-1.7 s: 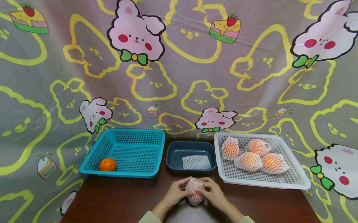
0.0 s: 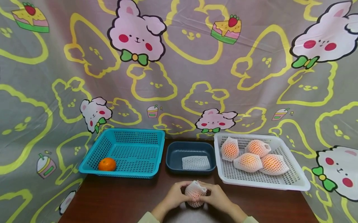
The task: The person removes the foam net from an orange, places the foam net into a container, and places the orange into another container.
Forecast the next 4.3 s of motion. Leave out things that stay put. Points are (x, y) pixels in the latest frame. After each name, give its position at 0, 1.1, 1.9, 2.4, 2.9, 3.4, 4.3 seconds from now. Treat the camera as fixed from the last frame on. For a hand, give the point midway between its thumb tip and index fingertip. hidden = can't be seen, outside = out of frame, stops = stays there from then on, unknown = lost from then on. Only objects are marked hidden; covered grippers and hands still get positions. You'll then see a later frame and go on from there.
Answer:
white foam net: (195, 193) (194, 190) (191, 190) (191, 189) (190, 188) (190, 188) (192, 185)

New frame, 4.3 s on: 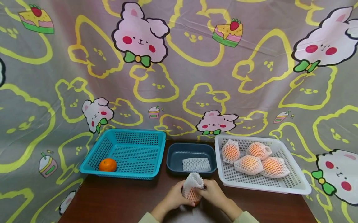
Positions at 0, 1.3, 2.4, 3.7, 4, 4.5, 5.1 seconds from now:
white foam net: (192, 187) (196, 181) (196, 153) (193, 157) stops
right hand: (194, 189) (197, 181) (198, 157) (188, 163) (190, 165) (191, 167) (193, 166)

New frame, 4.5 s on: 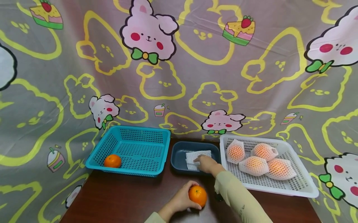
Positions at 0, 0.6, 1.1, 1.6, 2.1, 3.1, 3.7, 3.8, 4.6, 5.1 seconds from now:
orange: (197, 196) (197, 194) (192, 190) (181, 180) (154, 164) (130, 155) (131, 157) (131, 157) (129, 162) (129, 162)
left hand: (200, 197) (200, 195) (194, 189) (183, 178) (154, 160) (129, 153) (132, 156) (132, 156) (130, 162) (130, 162)
right hand: (196, 166) (197, 165) (198, 161) (199, 160) (194, 154) (171, 158) (164, 162) stops

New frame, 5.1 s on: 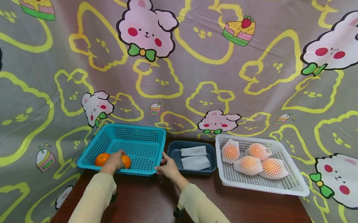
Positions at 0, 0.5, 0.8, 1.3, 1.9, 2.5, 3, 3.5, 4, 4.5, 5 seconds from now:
left hand: (124, 161) (125, 161) (126, 161) (123, 158) (130, 152) (146, 151) (165, 148) (185, 151) (204, 160) (217, 167) (221, 171)
right hand: (158, 160) (158, 160) (158, 160) (158, 160) (160, 163) (173, 164) (199, 157) (233, 154) (243, 158) (246, 165) (248, 169)

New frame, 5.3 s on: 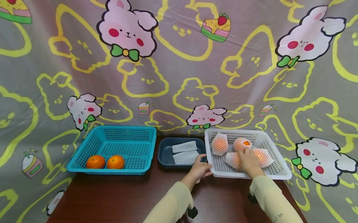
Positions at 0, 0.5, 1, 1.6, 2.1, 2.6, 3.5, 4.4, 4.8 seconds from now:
orange: (237, 160) (236, 158) (236, 159) (229, 157) (223, 156) (210, 159) (189, 183) (187, 187) (186, 188)
white foam net: (234, 159) (234, 158) (234, 157) (228, 155) (221, 155) (209, 158) (189, 182) (187, 185) (187, 185)
left hand: (209, 161) (210, 160) (209, 161) (209, 161) (207, 161) (202, 159) (188, 178) (184, 181) (183, 180)
right hand: (238, 161) (238, 159) (235, 158) (228, 156) (221, 154) (207, 160) (189, 181) stops

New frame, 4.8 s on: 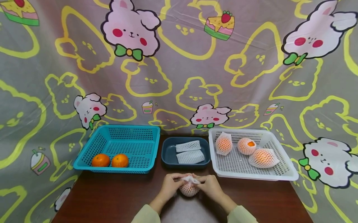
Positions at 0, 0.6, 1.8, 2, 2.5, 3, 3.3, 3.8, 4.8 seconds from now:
orange: (190, 187) (188, 188) (187, 186) (187, 186) (188, 187) (187, 186) (186, 186) (185, 186) (181, 188)
white foam net: (190, 185) (188, 185) (187, 183) (187, 183) (188, 184) (187, 183) (187, 181) (186, 180) (182, 182)
right hand: (191, 182) (188, 184) (187, 180) (187, 181) (190, 183) (192, 181) (187, 182) (187, 186) (184, 187)

